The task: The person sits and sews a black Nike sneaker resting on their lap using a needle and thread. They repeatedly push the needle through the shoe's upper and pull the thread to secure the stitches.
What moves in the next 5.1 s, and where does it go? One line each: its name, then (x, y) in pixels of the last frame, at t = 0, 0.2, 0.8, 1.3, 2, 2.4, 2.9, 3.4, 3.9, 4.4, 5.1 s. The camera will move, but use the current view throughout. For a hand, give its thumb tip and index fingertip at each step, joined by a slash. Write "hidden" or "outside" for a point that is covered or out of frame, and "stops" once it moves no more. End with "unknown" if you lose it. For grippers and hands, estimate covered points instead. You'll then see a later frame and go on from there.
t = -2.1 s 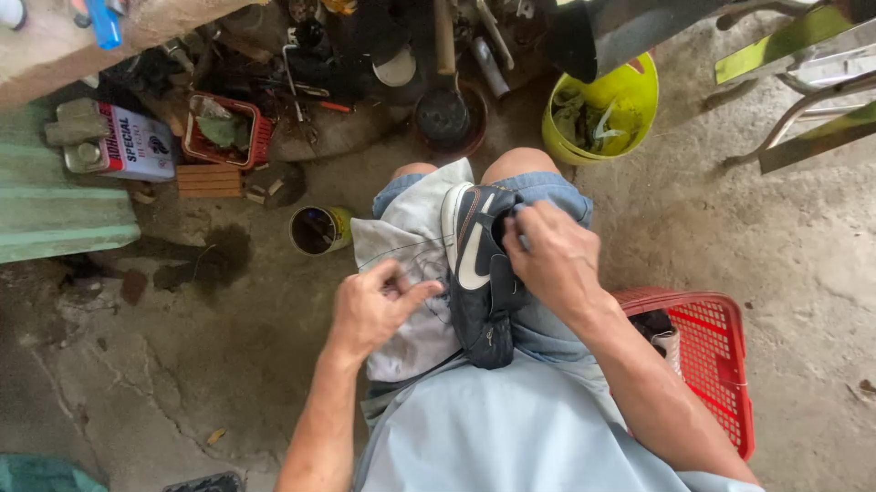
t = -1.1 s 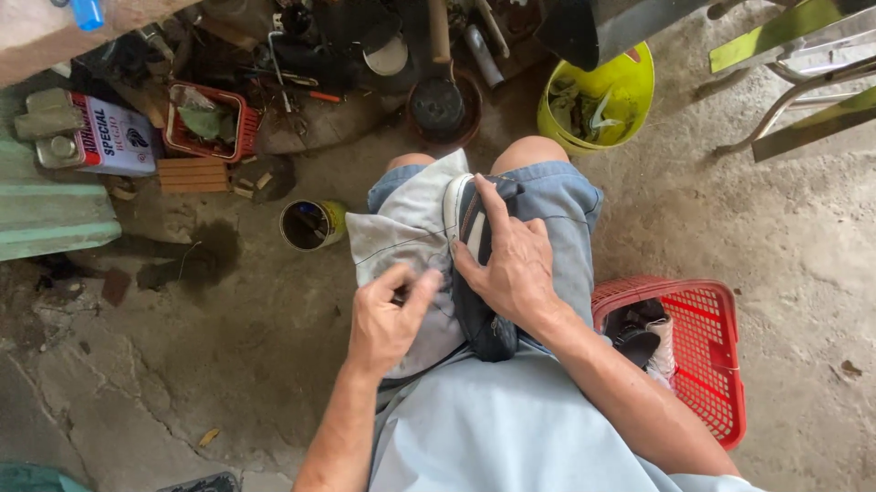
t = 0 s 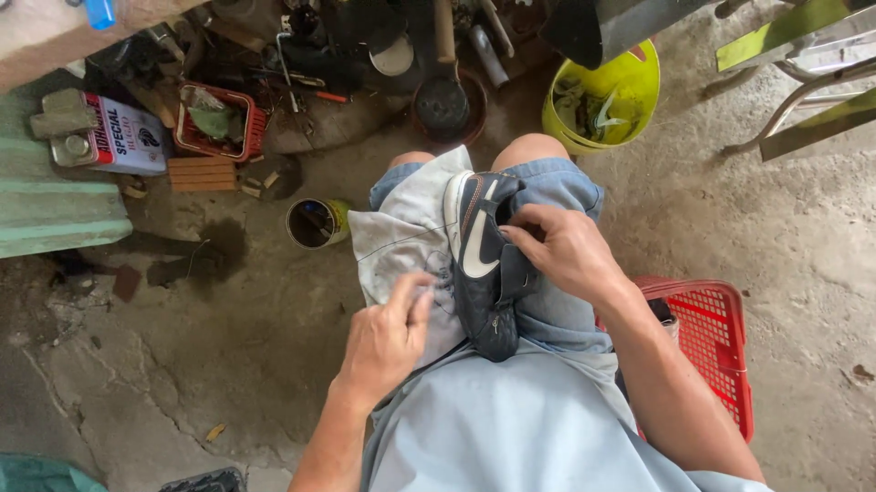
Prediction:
stitching awl needle: hidden hidden hidden hidden (429, 272) (450, 279) (463, 275) (448, 275) (390, 295) (427, 274) (434, 258)
black sewing thread: (433, 262) (425, 262) (431, 270) (436, 274) (456, 263) (461, 263) (468, 259) (459, 257) (425, 254) stops
left hand: (428, 299)/(432, 286) (424, 285)/(409, 275) (369, 324)/(360, 339) (238, 300)/(244, 312) (439, 248)/(445, 244) (448, 251)/(453, 247) (452, 248)/(457, 245) (447, 256)/(446, 248) (412, 273)/(398, 242) (424, 292)/(439, 271) (415, 281)/(442, 258)
right hand: (510, 227)/(509, 230) (508, 227)/(521, 234) (582, 204)/(604, 211) (554, 209)/(550, 190) (531, 215)/(547, 223) (573, 201)/(578, 230) (583, 232)/(592, 257) (502, 243)/(508, 221) (469, 271)/(474, 250) (470, 257)/(478, 247) (474, 257)/(477, 240)

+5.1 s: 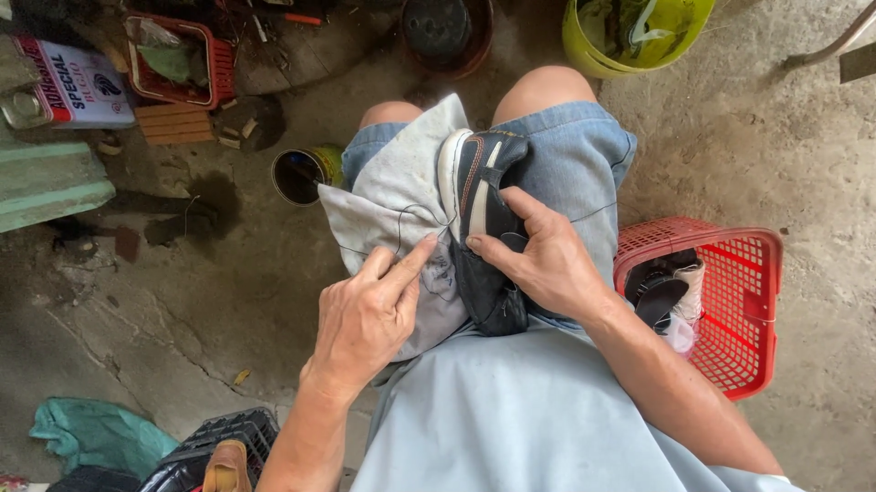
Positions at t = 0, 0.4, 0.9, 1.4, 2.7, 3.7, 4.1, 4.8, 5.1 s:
black Nike sneaker: (485, 231) (486, 229) (486, 225) (487, 240) (482, 252) (484, 247) (489, 245) (484, 256) (492, 252)
stitching awl needle: (428, 243) (437, 234) (438, 226) (442, 229) (431, 239) (442, 227) (447, 226) (407, 242) (423, 241)
black sewing thread: (413, 221) (413, 221) (413, 221) (413, 221) (413, 221) (419, 192) (425, 191) (406, 204) (412, 203)
left hand: (408, 271)/(439, 243) (409, 259)/(444, 232) (422, 246)/(455, 221) (433, 245)/(462, 220) (419, 257)/(431, 240) (443, 238)/(435, 243) (445, 229)/(442, 238) (445, 249)/(389, 256) (459, 249)/(409, 249)
right hand: (477, 237)/(480, 215) (473, 232)/(468, 201) (481, 232)/(465, 202) (480, 233)/(465, 204) (548, 200)/(537, 181) (499, 215)/(485, 198) (518, 224)/(500, 205) (493, 237)/(474, 191) (516, 221)/(500, 197)

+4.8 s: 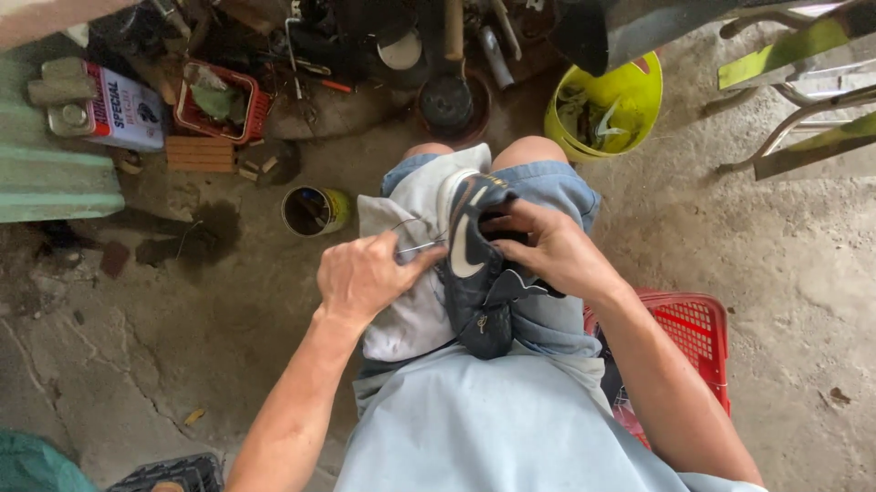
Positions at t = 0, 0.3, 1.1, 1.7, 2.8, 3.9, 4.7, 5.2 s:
stitching awl needle: (412, 249) (425, 249) (425, 255) (424, 258) (371, 290) (382, 290) (410, 263) (371, 284)
black sewing thread: (411, 225) (416, 225) (416, 229) (417, 232) (422, 255) (423, 256) (426, 241) (422, 259)
left hand: (444, 254)/(393, 263) (455, 258)/(411, 258) (418, 263)/(431, 255) (417, 266)/(433, 256) (398, 291)/(383, 293) (417, 291)/(388, 294) (441, 257)/(440, 268) (403, 265)/(386, 297)
right hand: (485, 247)/(473, 210) (504, 239)/(492, 220) (455, 251)/(487, 226) (457, 252)/(489, 231) (495, 249)/(506, 214) (529, 256)/(532, 226) (457, 247)/(490, 176) (450, 244)/(489, 169)

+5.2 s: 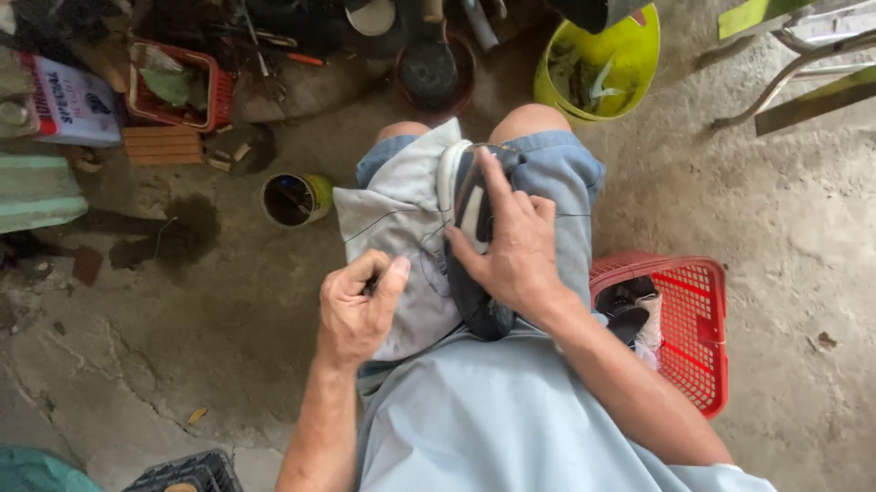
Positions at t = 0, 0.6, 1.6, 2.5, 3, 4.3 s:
black Nike sneaker: (476, 241) (481, 234) (481, 234) (483, 229) stops
stitching awl needle: (371, 284) (389, 262) (218, 303) (426, 259) (429, 254) (444, 252)
black sewing thread: (419, 246) (431, 256) (425, 251) (442, 240) (444, 244) (450, 226)
left hand: (404, 260)/(389, 297) (388, 235)/(385, 204) (213, 315)/(191, 303) (441, 234)/(443, 231) (453, 240)/(444, 248) (441, 227)/(445, 230)
right hand: (451, 232)/(490, 148) (540, 228)/(554, 232) (553, 193)/(552, 183) (519, 257)/(528, 249) (521, 255)/(538, 264) (519, 217)/(546, 238)

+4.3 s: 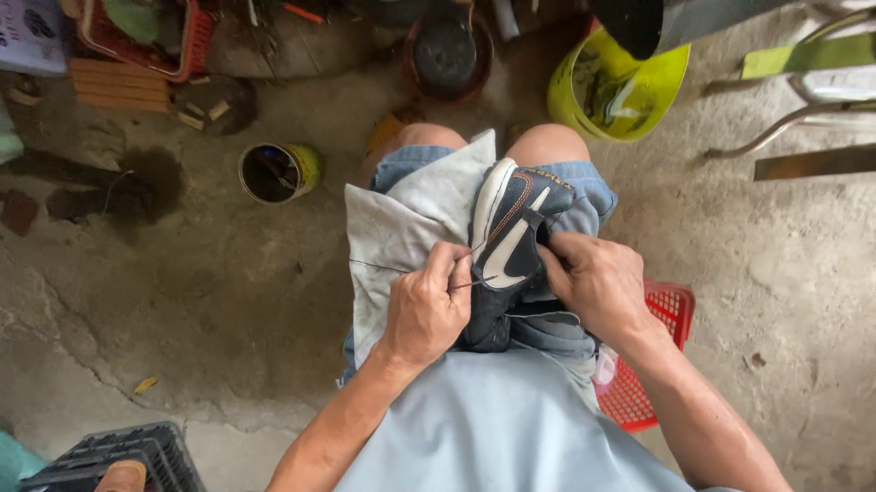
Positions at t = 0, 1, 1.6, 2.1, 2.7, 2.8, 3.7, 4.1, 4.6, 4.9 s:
black Nike sneaker: (506, 253) (514, 297) (518, 287) (519, 288) (521, 284) (524, 284) (491, 267) (484, 256) (488, 248) (488, 246)
stitching awl needle: (464, 284) (462, 353) (473, 343) (471, 339) (481, 331) (487, 332) (402, 314) (445, 277) (437, 264) (436, 263)
black sewing thread: (472, 256) (443, 289) stops
left hand: (465, 257)/(467, 260) (491, 326)/(502, 307) (503, 317)/(513, 298) (499, 315)/(506, 294) (529, 316)/(506, 263) (530, 312)/(513, 262) (425, 295)/(432, 288) (427, 309)/(443, 276) (399, 296)/(444, 260) (406, 299)/(441, 260)
right hand: (540, 249)/(565, 274) (523, 310)/(525, 275) (527, 296)/(530, 273) (527, 294)/(531, 274) (519, 290)/(524, 272) (519, 290)/(525, 274) (489, 280)/(489, 260) (474, 266)/(472, 246) (476, 259)/(480, 249) (475, 257)/(476, 232)

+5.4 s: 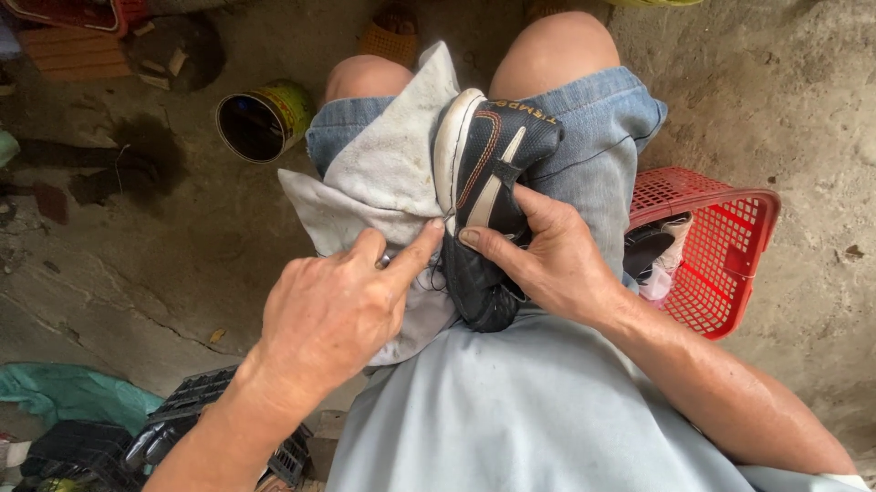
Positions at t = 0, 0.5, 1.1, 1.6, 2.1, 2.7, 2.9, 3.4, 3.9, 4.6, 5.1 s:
black Nike sneaker: (486, 209) (484, 209) (480, 220) (483, 257) (483, 257) (483, 257) (483, 257) (482, 246) (490, 238) (500, 255) (493, 258)
stitching awl needle: (418, 241) (425, 236) (424, 243) (414, 261) (416, 260) (411, 269) (420, 263) (422, 256) (433, 247) (432, 242) (404, 251)
black sewing thread: (433, 273) (433, 273) (433, 273) (433, 273) (462, 406) (427, 317) (434, 358) (428, 264) (433, 257) (438, 272) (428, 273)
left hand: (390, 277)/(435, 225) (396, 267)/(442, 222) (420, 256)/(422, 226) (412, 282)/(407, 266) (413, 280)/(410, 263) (408, 288)/(407, 271) (414, 283)/(414, 269) (417, 267)/(422, 258) (420, 259)/(425, 250) (454, 248)/(407, 237) (443, 258)/(361, 238)
right hand: (464, 231)/(463, 213) (466, 233)/(467, 219) (521, 243)/(531, 177) (551, 204)/(558, 165) outside/(874, 378) (604, 267)/(598, 256) (672, 327)/(649, 329) (496, 234)/(474, 211) (494, 232)/(479, 192) (512, 237)/(497, 219) (512, 241)/(490, 227)

